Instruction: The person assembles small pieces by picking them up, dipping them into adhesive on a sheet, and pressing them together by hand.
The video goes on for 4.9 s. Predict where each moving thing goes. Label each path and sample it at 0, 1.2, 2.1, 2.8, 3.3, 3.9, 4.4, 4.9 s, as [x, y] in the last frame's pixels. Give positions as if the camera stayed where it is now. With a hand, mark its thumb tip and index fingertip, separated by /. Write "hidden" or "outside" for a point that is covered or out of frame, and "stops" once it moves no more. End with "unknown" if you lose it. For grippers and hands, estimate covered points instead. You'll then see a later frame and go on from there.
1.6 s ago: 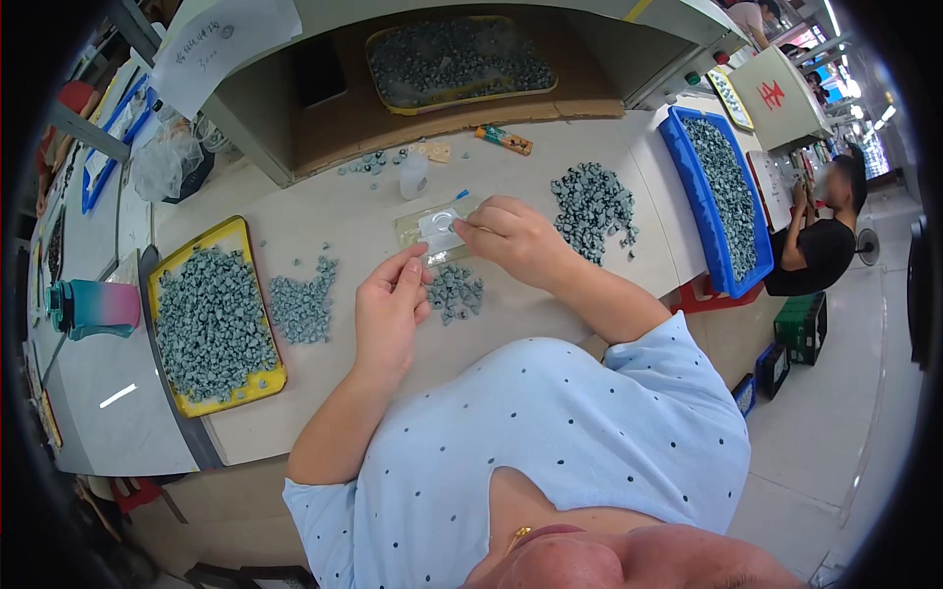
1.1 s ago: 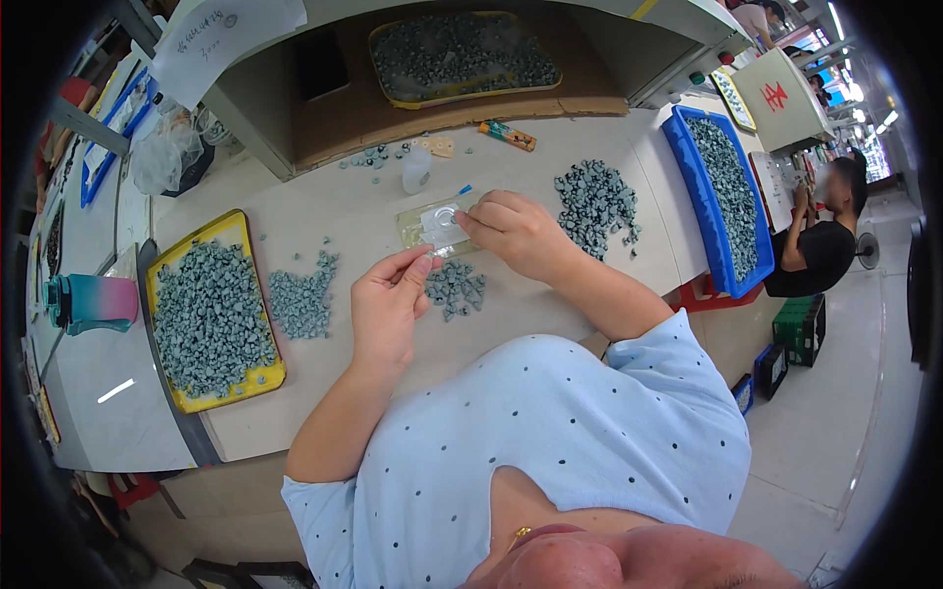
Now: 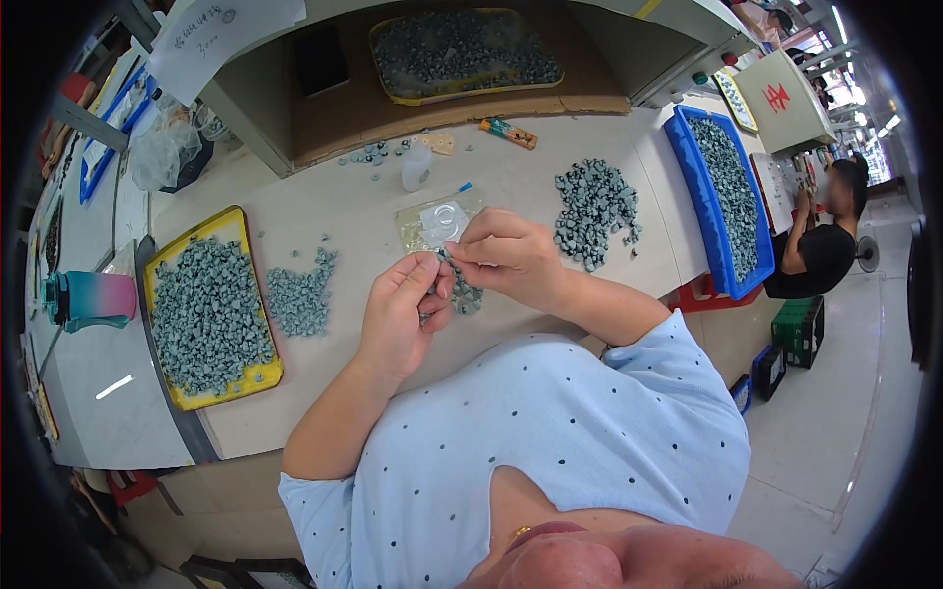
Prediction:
small grey-green cap: hidden hidden [450, 252] [455, 218] [446, 252] [442, 269] hidden hidden
left hand: [426, 258]/[441, 270] [429, 262]/[433, 252] [441, 260]/[452, 258] [426, 256]/[431, 249] [417, 249]/[432, 271] [425, 256]/[435, 274] [438, 269]/[443, 269] [433, 274]/[435, 257]
right hand: [457, 258]/[463, 253] [562, 176]/[562, 172] [468, 260]/[462, 249] [481, 239]/[464, 223] [459, 261]/[461, 254] [449, 276]/[460, 271] [557, 189]/[551, 178] [518, 210]/[502, 193]

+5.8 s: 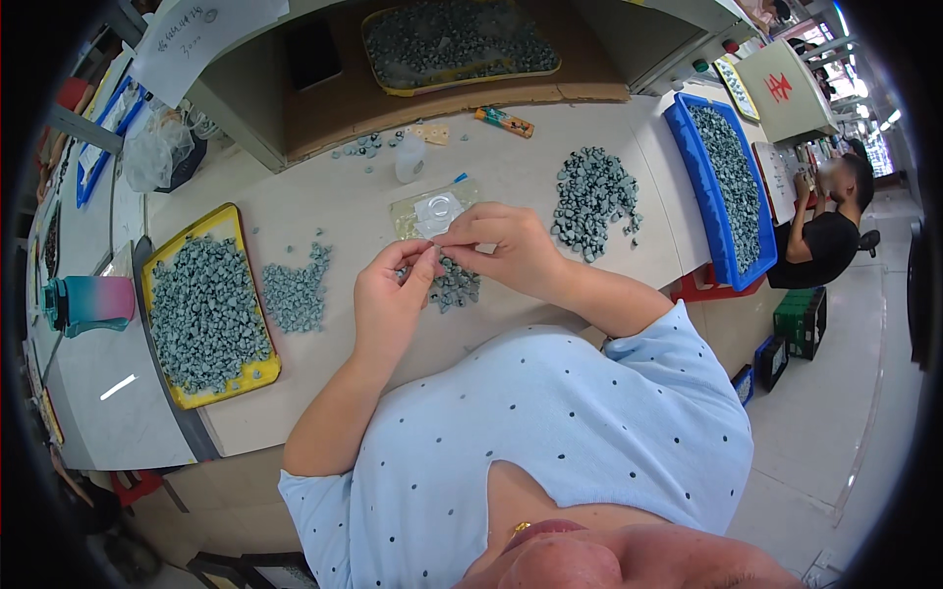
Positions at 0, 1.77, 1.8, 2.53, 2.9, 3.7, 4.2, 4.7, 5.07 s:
small grey-green cap: [436, 246] [450, 207] [451, 207] [447, 224] [438, 238] [424, 255] [427, 255] hidden hidden
small grey-green insert: hidden [410, 238] [410, 238] [429, 236] [416, 238] [419, 255] [424, 255] hidden hidden
left hand: [431, 254]/[434, 248] [407, 245]/[424, 245] [407, 245]/[427, 245] [416, 240]/[426, 237] [407, 237]/[421, 258] [403, 243]/[417, 278] [411, 243]/[423, 280] [474, 327]/[461, 311] [464, 353]/[465, 347]
right hand: [456, 256]/[442, 239] [461, 215]/[461, 215] [461, 216]/[461, 216] [463, 235]/[461, 225] [451, 248]/[448, 238] [439, 271]/[439, 257] [450, 269]/[449, 251] [570, 178]/[561, 173] [567, 182]/[558, 174]

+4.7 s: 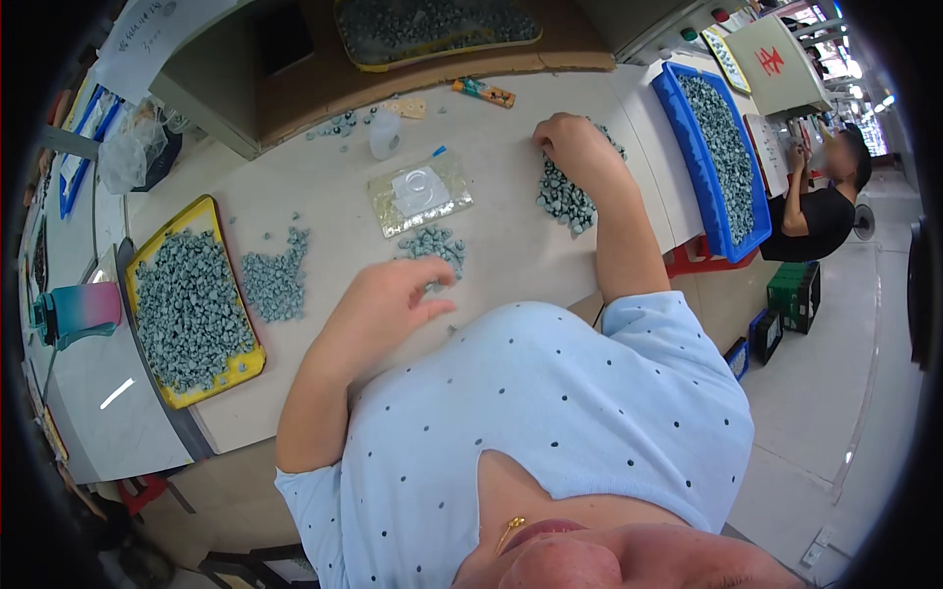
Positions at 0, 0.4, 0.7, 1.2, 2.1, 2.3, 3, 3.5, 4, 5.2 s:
small grey-green cap: hidden hidden hidden [399, 231] [410, 179] [405, 181] [402, 197] [379, 223] [381, 232] hidden
small grey-green insert: hidden hidden hidden hidden hidden [388, 221] [364, 215] [373, 223] [377, 232] hidden
left hand: [450, 307]/[435, 291] [443, 336]/[444, 329] [454, 312]/[446, 310] [400, 241]/[418, 239] [378, 224]/[388, 228] [374, 226]/[388, 226] [355, 214]/[374, 231] [360, 218]/[368, 252] [360, 221]/[380, 250] [437, 221]/[438, 200]
right hand: [550, 144]/[541, 140] [547, 149]/[538, 141] [521, 137]/[511, 119] [415, 236]/[398, 220] [440, 200]/[420, 182] [435, 201]/[415, 184] [414, 202]/[415, 201] [397, 236]/[395, 225] [391, 245]/[399, 238] [588, 156]/[582, 154]

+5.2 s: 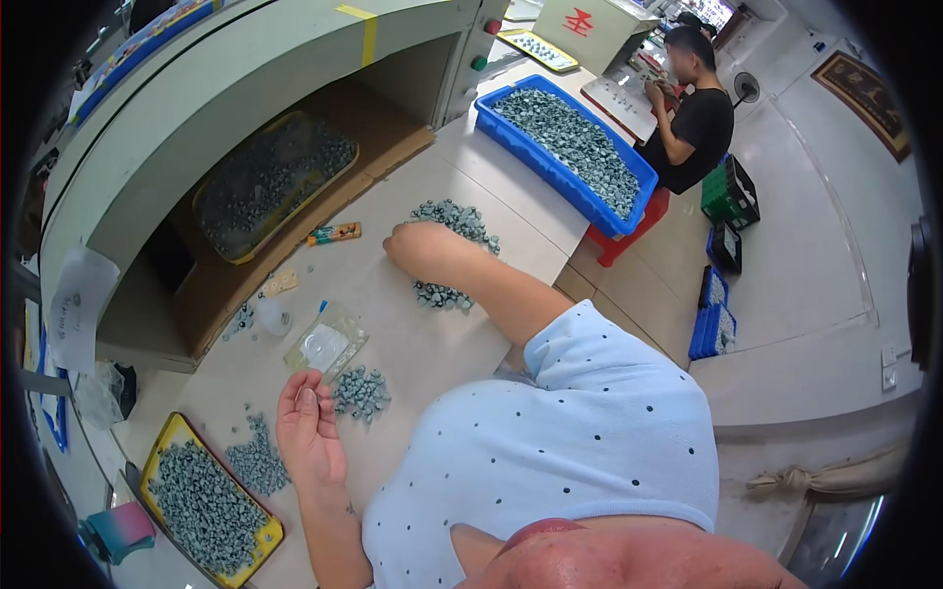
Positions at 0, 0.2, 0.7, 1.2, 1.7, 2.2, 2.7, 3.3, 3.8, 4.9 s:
small grey-green cap: hidden hidden [318, 379] [296, 343] [286, 360] [288, 376] [283, 401] [288, 409] [284, 406] hidden
left hand: [306, 390]/[303, 372] [307, 392]/[309, 376] [314, 384]/[326, 385] [282, 394]/[285, 379] [275, 402]/[276, 388] [271, 400]/[289, 410] [272, 401]/[291, 418] [272, 410]/[293, 418] [283, 418]/[291, 416] [340, 406]/[337, 413]
right hand: [405, 259]/[402, 259] [376, 282]/[367, 281] [342, 388]/[330, 381] [318, 348]/[305, 345] [312, 361]/[289, 359] [297, 377]/[300, 375] [297, 401]/[291, 398] [299, 412]/[295, 408] [299, 404]/[279, 402] [388, 250]/[381, 250]

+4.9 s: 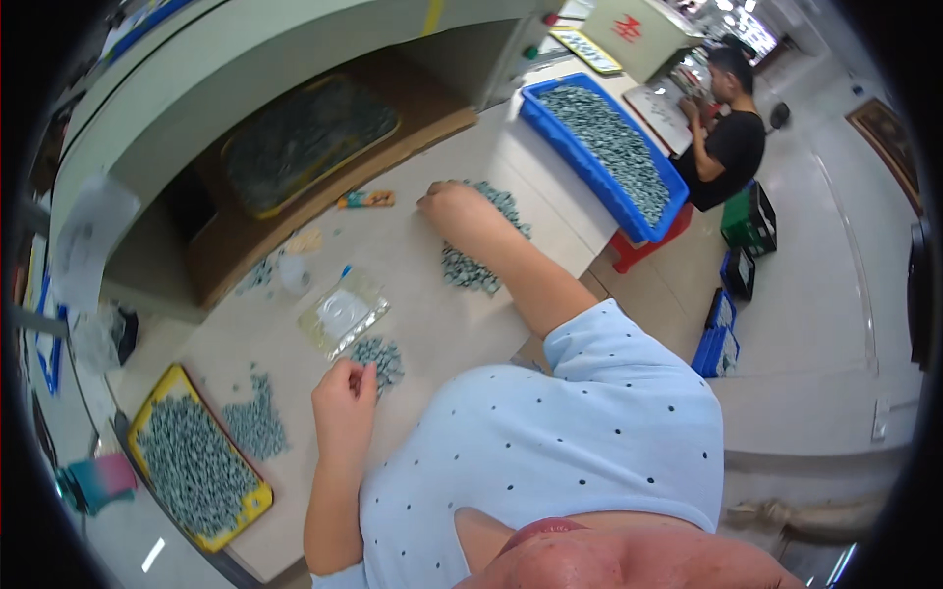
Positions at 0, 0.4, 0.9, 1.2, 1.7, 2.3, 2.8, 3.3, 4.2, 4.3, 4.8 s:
small grey-green cap: hidden hidden hidden hidden [349, 348] [351, 339] [324, 309] [312, 320] [308, 362] stops
left hand: [369, 369]/[364, 376] [355, 363]/[349, 341] [321, 349]/[338, 359] [327, 345]/[352, 340] [349, 351]/[365, 349] [343, 354]/[350, 341] [306, 358]/[304, 350] [285, 361]/[302, 364] [295, 362]/[310, 384] [297, 364]/[310, 387] [301, 367]/[319, 388]
right hand: [440, 216]/[432, 216] [457, 217]/[449, 213] [426, 218]/[417, 214] [375, 296]/[359, 284] [386, 350]/[361, 350] [380, 350]/[372, 340] [350, 316]/[332, 311] [334, 325]/[319, 320] [326, 359]/[318, 355] [326, 363]/[318, 359] [327, 370]/[320, 363]

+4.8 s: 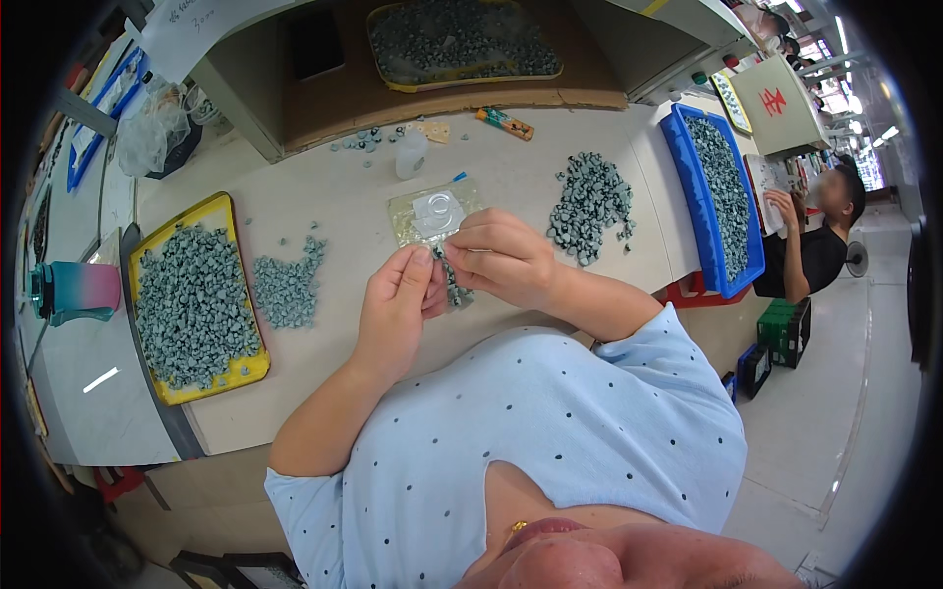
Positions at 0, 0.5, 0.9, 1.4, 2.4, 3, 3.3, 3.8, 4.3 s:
small grey-green cap: hidden hidden hidden hidden hidden [503, 255] [517, 244] [479, 205] [456, 205]
left hand: [425, 250]/[433, 282] [417, 255]/[429, 278] [431, 250]/[429, 275] [441, 266]/[450, 249] [496, 254]/[497, 252] [493, 257]/[495, 268] [488, 256]/[494, 254] [433, 247]/[445, 242] [423, 250]/[426, 241]
right hand: [452, 266]/[458, 254] [448, 263]/[453, 255] [470, 252]/[460, 240] [579, 180]/[571, 174] [563, 236]/[555, 221] [529, 288]/[524, 269] [530, 271]/[528, 253] [503, 224]/[492, 209] [484, 225]/[465, 206]

